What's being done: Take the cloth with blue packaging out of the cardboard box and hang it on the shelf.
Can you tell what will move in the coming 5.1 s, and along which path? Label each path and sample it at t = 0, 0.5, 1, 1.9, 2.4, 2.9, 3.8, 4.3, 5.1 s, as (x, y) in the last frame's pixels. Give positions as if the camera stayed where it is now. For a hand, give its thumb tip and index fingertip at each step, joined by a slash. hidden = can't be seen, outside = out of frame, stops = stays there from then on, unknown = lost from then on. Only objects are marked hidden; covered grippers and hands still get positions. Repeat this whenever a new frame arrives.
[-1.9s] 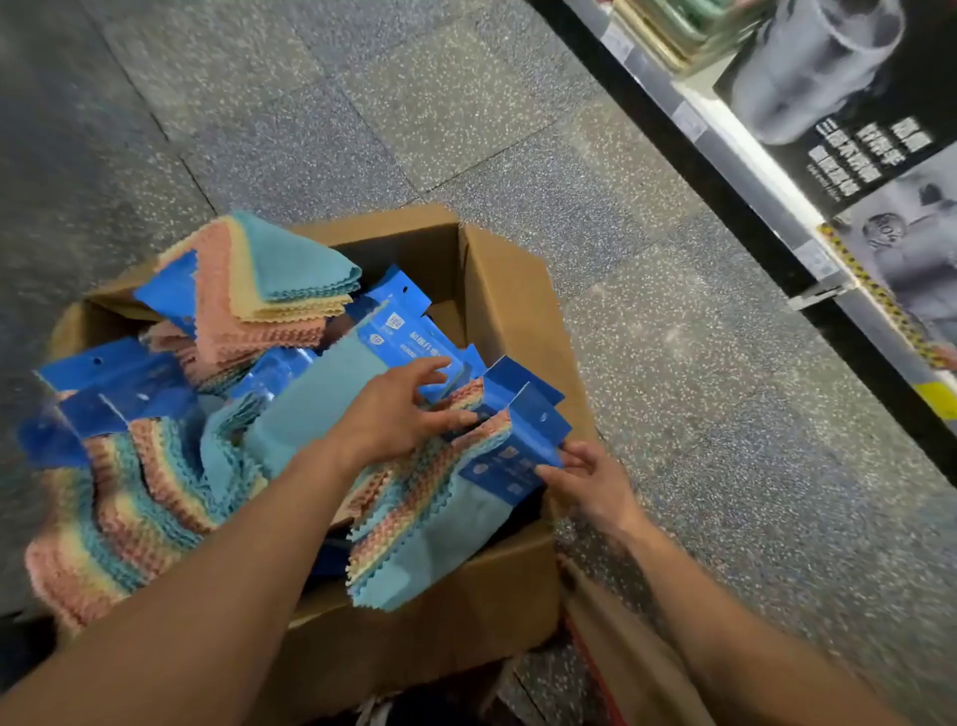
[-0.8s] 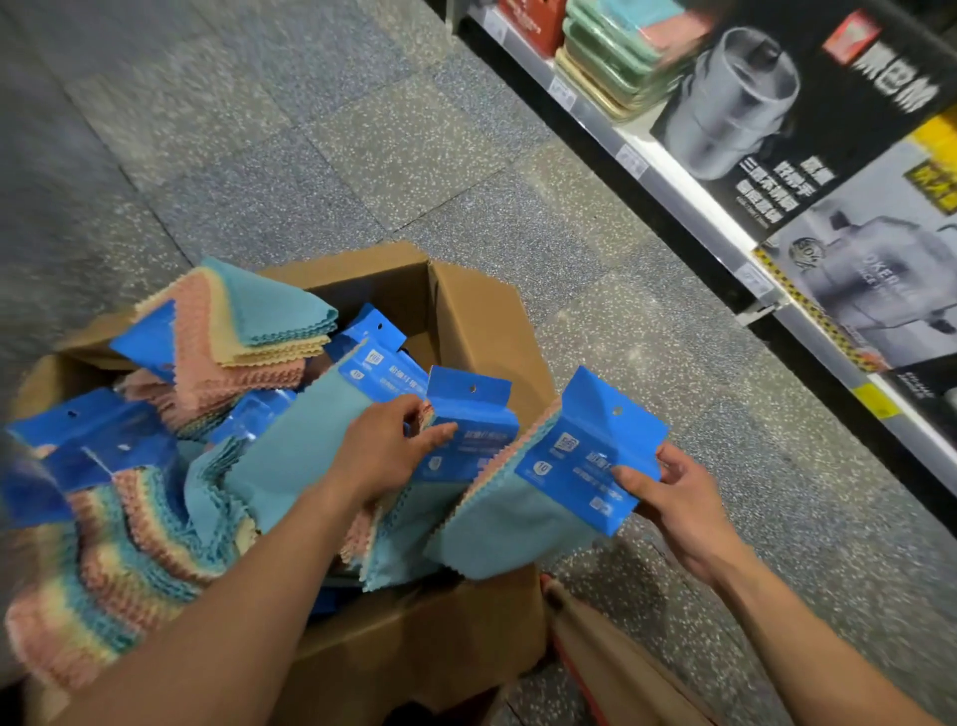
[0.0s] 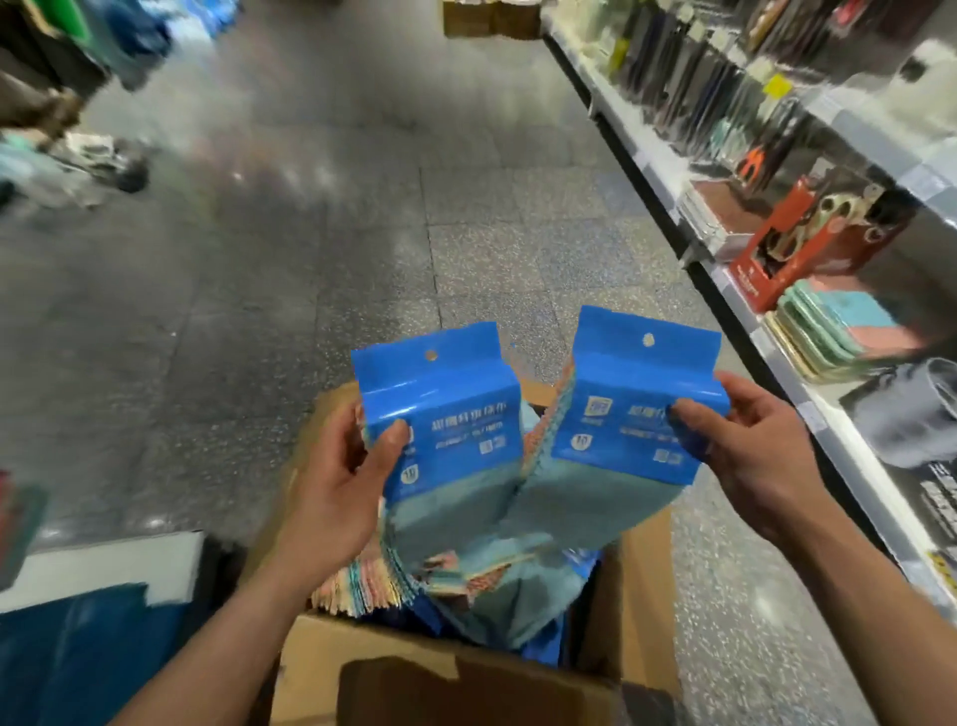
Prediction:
teal cloth pack with blue header: (616, 442) (305, 368) hidden hidden hidden hidden hidden hidden hidden
teal cloth pack with blue header: (446, 449) outside hidden hidden hidden hidden hidden hidden hidden
left hand: (395, 425)/(401, 401) outside unknown
right hand: (689, 414)/(671, 377) (221, 313)/(206, 257) unknown

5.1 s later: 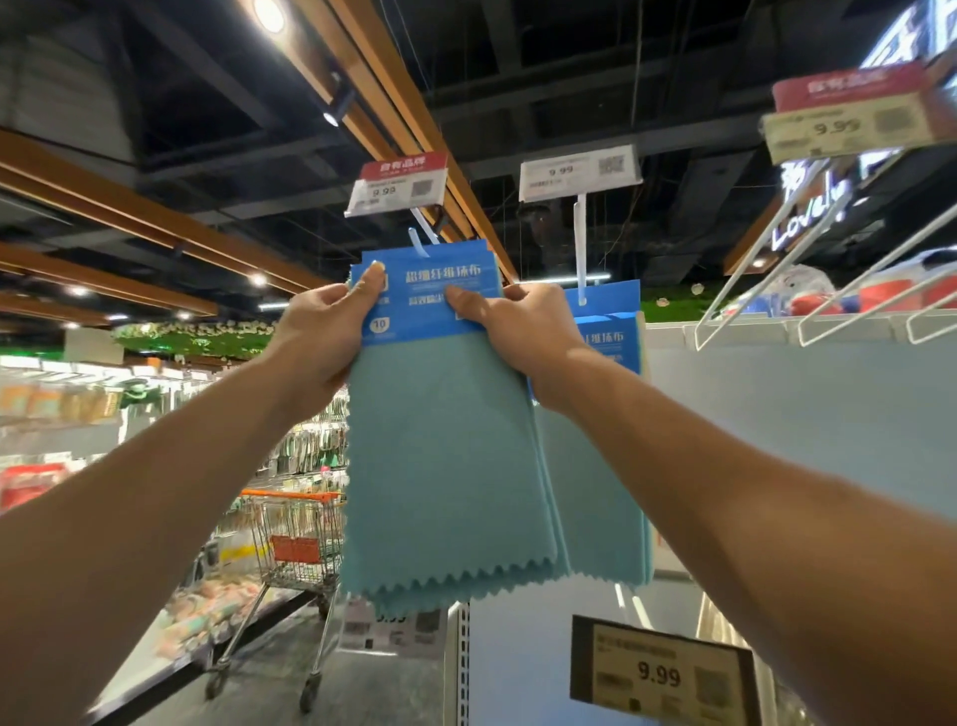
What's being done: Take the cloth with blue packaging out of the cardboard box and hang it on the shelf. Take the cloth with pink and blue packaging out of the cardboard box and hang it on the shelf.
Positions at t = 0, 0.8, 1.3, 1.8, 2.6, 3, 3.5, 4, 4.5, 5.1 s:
teal cloth pack with blue header: (446, 427) (466, 428) (652, 584) stops
left hand: (385, 266)/(396, 289) (425, 335)/(423, 359) (512, 469)/(500, 428) unknown
right hand: (442, 293)/(462, 313) (469, 352)/(507, 363) (618, 495)/(643, 424) unknown

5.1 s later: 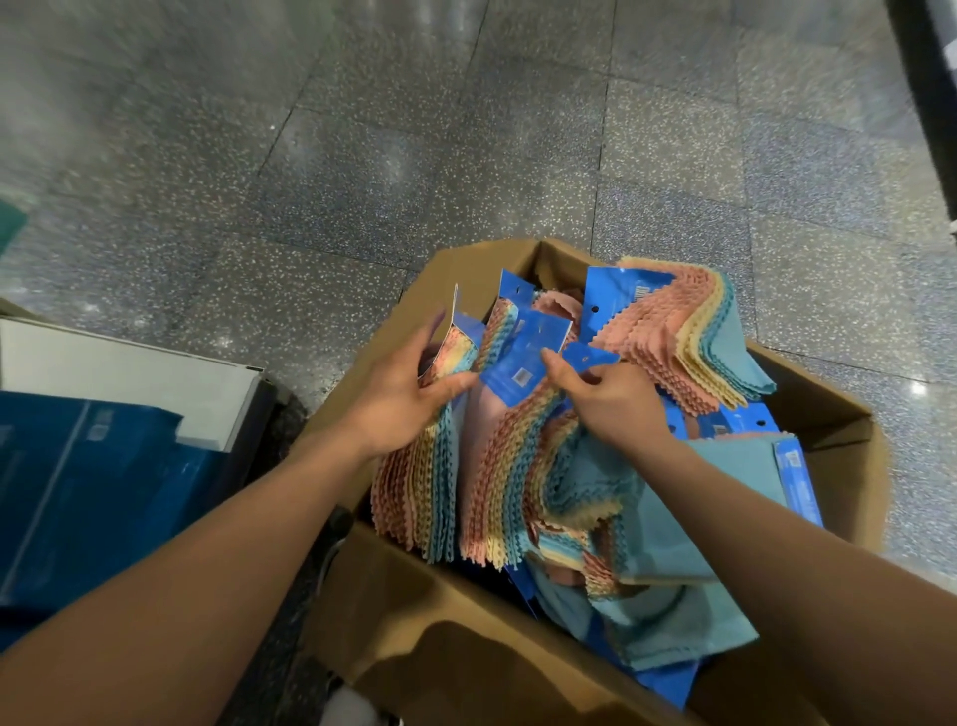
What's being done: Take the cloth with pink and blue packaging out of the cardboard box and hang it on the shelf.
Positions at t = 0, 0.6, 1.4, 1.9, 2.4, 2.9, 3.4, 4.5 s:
pink cloth pack with blue header: (505, 434) (513, 427) (872, 305) hidden hidden hidden hidden hidden
left hand: (477, 375)/(450, 303) (447, 358)/(437, 329) unknown

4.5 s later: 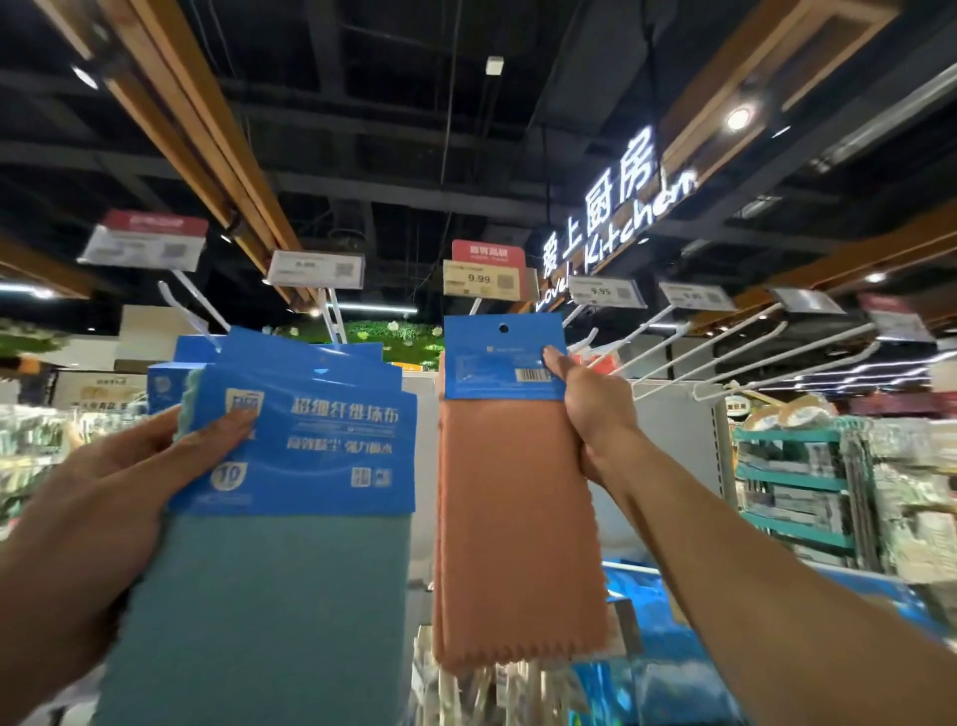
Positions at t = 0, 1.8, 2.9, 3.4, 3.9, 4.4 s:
pink cloth pack with blue header: (513, 486) (467, 472) hidden hidden hidden hidden
teal cloth pack with blue header: (277, 546) (324, 573) (483, 481) (492, 471) (461, 483) (462, 471)
left hand: (237, 397)/(253, 389) (269, 469)/(296, 446) (440, 377)/(449, 392) (446, 366)/(456, 390) (437, 408)/(428, 414) (440, 436)/(418, 446)
right hand: (537, 351)/(544, 376) (489, 378)/(484, 424) (516, 358)/(513, 371) (514, 348)/(507, 368) (484, 387)/(495, 402) (474, 402)/(494, 413)

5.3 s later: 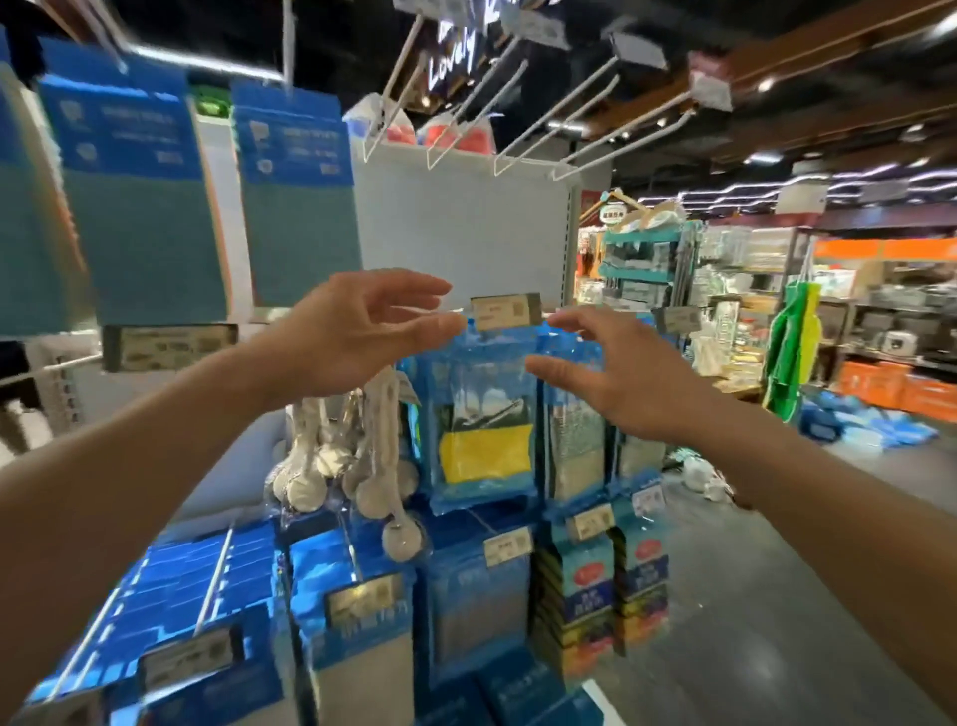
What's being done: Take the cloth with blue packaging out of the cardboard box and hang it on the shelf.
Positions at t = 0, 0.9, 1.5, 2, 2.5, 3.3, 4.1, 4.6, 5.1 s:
left hand: (462, 314)/(458, 287) (823, 580)/(794, 529) outside outside outside outside outside outside outside
right hand: (532, 361)/(545, 315) (858, 596)/(865, 551) outside outside outside outside outside outside outside

